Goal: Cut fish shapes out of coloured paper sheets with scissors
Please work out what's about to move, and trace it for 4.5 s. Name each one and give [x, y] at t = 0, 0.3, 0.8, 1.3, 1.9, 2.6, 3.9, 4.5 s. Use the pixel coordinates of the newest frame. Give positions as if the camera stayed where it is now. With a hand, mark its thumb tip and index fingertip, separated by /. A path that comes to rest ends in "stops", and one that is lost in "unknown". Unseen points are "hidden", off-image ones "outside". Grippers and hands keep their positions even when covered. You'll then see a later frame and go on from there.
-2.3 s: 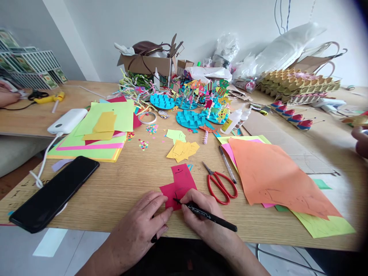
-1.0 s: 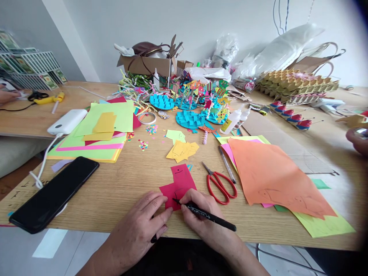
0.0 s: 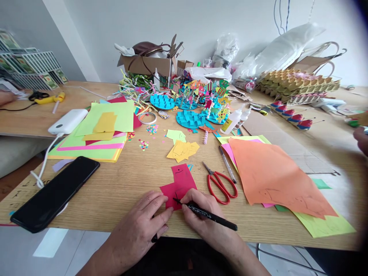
black marker pen: [207, 215] [207, 214] [206, 214] [236, 213] [285, 231] [276, 219] [237, 205] [232, 209]
black marker cap: [154, 238] [154, 239] [154, 238] [151, 237] [171, 188] [195, 196] [204, 201] [203, 204]
left hand: [161, 219]/[174, 211] [162, 219]/[174, 210] [161, 218]/[174, 210] [158, 219]/[173, 209] [183, 193]/[183, 199] [201, 197]/[199, 205] [205, 206]/[207, 212] [210, 210]/[212, 213]
right hand: [186, 206]/[182, 210] [186, 205]/[182, 209] [185, 206]/[181, 209] [205, 199]/[205, 202] [240, 210]/[232, 211] [229, 204]/[232, 214] [227, 192]/[209, 189] [221, 195]/[194, 181]

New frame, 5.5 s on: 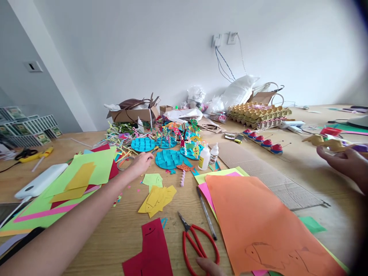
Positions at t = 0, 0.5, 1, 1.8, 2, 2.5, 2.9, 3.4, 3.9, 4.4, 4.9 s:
red paper with fish drawings: [151, 257] [151, 257] [151, 257] [151, 257] [151, 257] [151, 257] [143, 268] [143, 268] outside [145, 242] [155, 221]
black marker pen: [154, 150] [152, 155] [152, 159] stops
red-handled scissors: [195, 242] [195, 242] [195, 242] [193, 239] [197, 258] [189, 266] outside [184, 275] [185, 274] [187, 246] [198, 219]

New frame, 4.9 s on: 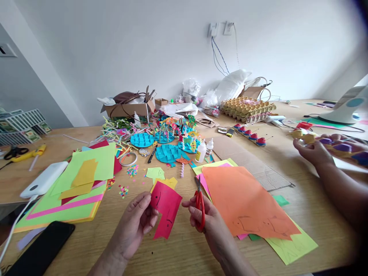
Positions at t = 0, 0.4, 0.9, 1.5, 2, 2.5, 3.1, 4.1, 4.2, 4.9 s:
red paper with fish drawings: [166, 208] [172, 199] [174, 185] [172, 183] [171, 184] [169, 183] [179, 176] [165, 195] [164, 194] [150, 181]
red-handled scissors: [200, 204] [195, 197] [198, 175] [197, 176] [195, 176] [194, 175] [204, 171] [183, 179] [182, 179] [180, 224]
left hand: [153, 197]/[150, 205] [156, 192]/[156, 201] [144, 184]/[157, 186] [150, 187]/[151, 183] [152, 186]/[153, 182] [147, 188]/[149, 186] outside/[155, 258] [154, 185]/[159, 182] [161, 189]/[165, 188] [147, 178]/[149, 166]
right hand: [188, 206]/[191, 205] [185, 198]/[187, 197] [188, 181]/[191, 177] [185, 179]/[190, 175] [184, 180]/[188, 177] [183, 181]/[188, 176] [192, 179]/[197, 174] [176, 189]/[180, 182] [174, 188]/[177, 180] [173, 224]/[179, 236]

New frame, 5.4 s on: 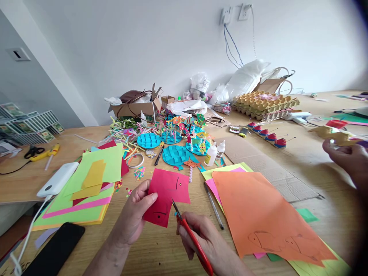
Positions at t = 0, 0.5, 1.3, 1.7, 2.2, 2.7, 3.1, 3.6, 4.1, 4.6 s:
red paper with fish drawings: [164, 193] [166, 195] [169, 201] [170, 203] [162, 198] [163, 203] [166, 206] [165, 207] [170, 198] [174, 198]
red-handled scissors: [190, 234] [189, 233] [190, 236] [190, 240] [201, 249] [210, 198] [204, 196] [204, 197] [210, 194] [212, 201]
left hand: [161, 193]/[164, 181] [163, 195]/[165, 184] [168, 201]/[174, 192] [169, 203]/[173, 195] [162, 197]/[166, 187] [165, 203]/[168, 191] [168, 205]/[172, 194] [168, 206]/[171, 196] [152, 191]/[158, 189] [170, 224]/[167, 211]
right hand: [177, 226]/[185, 241] [179, 228]/[188, 244] [179, 231]/[191, 247] [181, 235]/[195, 250] [190, 246]/[205, 268] [197, 203]/[199, 198] [192, 204]/[194, 196] [193, 203]/[195, 197] [197, 198]/[201, 193] [198, 200]/[202, 198]

